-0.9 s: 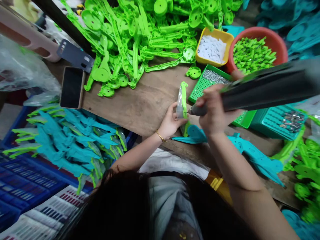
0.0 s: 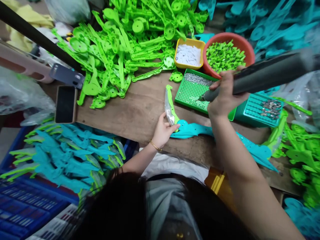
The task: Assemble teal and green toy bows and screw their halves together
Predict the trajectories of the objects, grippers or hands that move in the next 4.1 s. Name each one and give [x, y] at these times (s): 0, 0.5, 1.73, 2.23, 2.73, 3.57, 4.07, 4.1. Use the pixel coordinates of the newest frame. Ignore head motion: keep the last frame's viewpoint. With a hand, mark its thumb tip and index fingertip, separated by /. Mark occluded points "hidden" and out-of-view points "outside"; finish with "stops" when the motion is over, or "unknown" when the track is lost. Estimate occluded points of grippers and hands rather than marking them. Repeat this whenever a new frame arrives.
teal and green toy bow: [210, 131] [224, 140] [209, 131] [218, 143] [194, 130] [213, 131] [181, 124] [181, 124]
dark gray electric screwdriver: [262, 75] [231, 117] [248, 81] [218, 122] [234, 112] [249, 88] hidden hidden
left hand: [182, 124]/[169, 112] [183, 124]/[169, 111] [179, 122]/[173, 115] [179, 123]/[173, 115] [178, 122]/[172, 118] [173, 132]/[170, 129] [172, 130]/[165, 128] [172, 130]/[165, 128]
right hand: [228, 72]/[236, 69] [199, 116]/[211, 105] [235, 71]/[237, 74] [186, 123]/[200, 108] [217, 97]/[220, 88] [247, 78]/[249, 76] unknown

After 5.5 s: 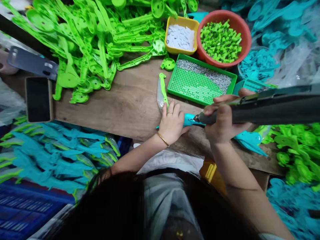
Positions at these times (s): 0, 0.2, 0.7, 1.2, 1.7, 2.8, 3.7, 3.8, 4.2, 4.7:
teal and green toy bow: [190, 120] [189, 120] [205, 123] [204, 124] [205, 124] [203, 124] stops
dark gray electric screwdriver: [262, 111] [251, 111] [270, 76] [258, 78] [280, 91] [257, 71] [276, 106] [270, 105] [279, 99] [265, 81]
left hand: [190, 127]/[185, 113] [189, 125]/[184, 114] [179, 126]/[171, 114] [189, 123]/[182, 117] [189, 123]/[182, 117] [189, 123]/[183, 117] [202, 139]/[196, 112] [202, 138]/[196, 111] [202, 139]/[195, 112] [206, 138]/[194, 112]
right hand: [223, 103]/[246, 89] [207, 110]/[226, 98] [243, 71]/[253, 65] [229, 73]/[231, 70] [250, 86]/[270, 70] [223, 69]/[221, 62] [237, 102]/[253, 93] [230, 102]/[242, 94] [242, 91]/[255, 84] [232, 76]/[229, 76]

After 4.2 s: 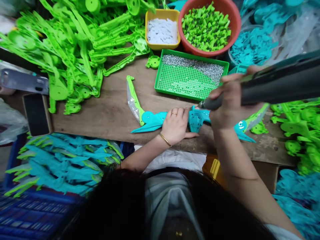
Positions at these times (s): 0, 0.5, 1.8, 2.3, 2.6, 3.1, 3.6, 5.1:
teal and green toy bow: [195, 119] [195, 120] [188, 121] [186, 120] [185, 121] [187, 120] [187, 119] [185, 116]
dark gray electric screwdriver: [265, 85] [252, 66] [283, 116] [252, 61] [248, 60] [286, 60] [288, 120] [300, 71]
left hand: [197, 135]/[187, 109] [201, 134]/[186, 109] [187, 136]/[182, 110] [197, 124]/[185, 114] [196, 124]/[185, 115] [196, 124]/[188, 112] [196, 124]/[189, 113] [195, 120]/[186, 111]
right hand: [224, 82]/[239, 72] [216, 66]/[215, 66] [248, 115]/[255, 95] [221, 60]/[224, 59] [218, 61]/[221, 60] [237, 62]/[241, 59] [235, 113]/[241, 105] [265, 66]/[266, 60]

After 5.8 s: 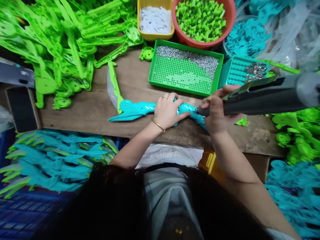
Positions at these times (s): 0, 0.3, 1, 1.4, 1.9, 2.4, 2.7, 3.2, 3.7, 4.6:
teal and green toy bow: [180, 110] [179, 110] [179, 111] [179, 111] [179, 111] [179, 111] [175, 113] [173, 112] [173, 112] [170, 114]
dark gray electric screwdriver: [260, 99] [270, 38] [280, 50] [278, 115] [290, 77] [267, 35] [307, 55] [319, 124] [314, 114] [270, 42]
left hand: [189, 114]/[182, 104] [189, 114]/[182, 105] [189, 114]/[181, 105] [189, 113]/[182, 104] [189, 113]/[182, 105] [190, 114]/[183, 104] [210, 136]/[207, 136] [212, 129]/[213, 134] [211, 130]/[213, 135] [210, 130]/[208, 137]
right hand: [215, 98]/[226, 87] [246, 31]/[249, 34] [262, 40]/[262, 38] [240, 105]/[251, 99] [249, 67]/[261, 60] [230, 36]/[240, 40] [293, 42]/[305, 33] [276, 114]/[302, 106] [261, 108]/[285, 98] [237, 42]/[236, 44]

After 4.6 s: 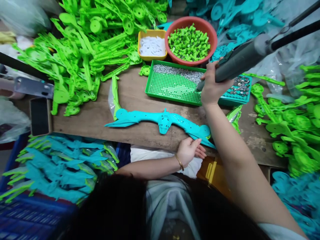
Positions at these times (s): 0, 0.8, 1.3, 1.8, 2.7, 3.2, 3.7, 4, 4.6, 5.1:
teal and green toy bow: [165, 121] [164, 119] [164, 120] [165, 119] [160, 120] [160, 120] [158, 118] [158, 119] [153, 121] [152, 121]
dark gray electric screwdriver: [238, 63] [278, 166] [273, 155] [273, 148] [220, 63] [221, 65] [289, 148] [269, 142] [259, 69] [244, 72]
left hand: [202, 137]/[200, 144] [201, 137]/[201, 145] [200, 137]/[200, 146] [224, 144]/[223, 151] [198, 141]/[193, 147] [196, 140]/[195, 133] [199, 143]/[198, 122] [200, 142]/[198, 122] [195, 148]/[198, 126] [197, 146]/[203, 130]
right hand: [211, 63]/[214, 63] [249, 156]/[268, 145] [233, 145]/[250, 138] [275, 141]/[278, 125] [197, 65]/[200, 64] [200, 64]/[204, 64] [242, 139]/[258, 128] [224, 134]/[238, 124] [231, 67]/[236, 66] [214, 71]/[219, 69]

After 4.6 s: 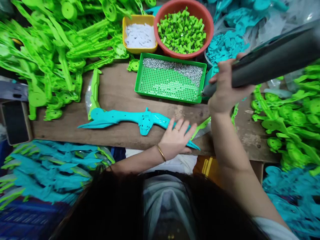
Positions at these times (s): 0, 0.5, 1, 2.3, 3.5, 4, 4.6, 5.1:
dark gray electric screwdriver: [262, 65] [244, 64] [293, 136] [243, 57] outside [287, 108] hidden hidden
left hand: [191, 149]/[194, 125] [192, 146]/[199, 130] [192, 146]/[197, 129] [192, 148]/[198, 130] [189, 151]/[193, 133] [180, 145]/[186, 134] [217, 164]/[226, 154] unknown
right hand: [230, 62]/[236, 60] [211, 66]/[216, 64] [256, 121]/[274, 113] [204, 75]/[218, 65] [264, 91]/[269, 89] [223, 99]/[233, 92] [227, 167]/[248, 169] [258, 158]/[262, 148]

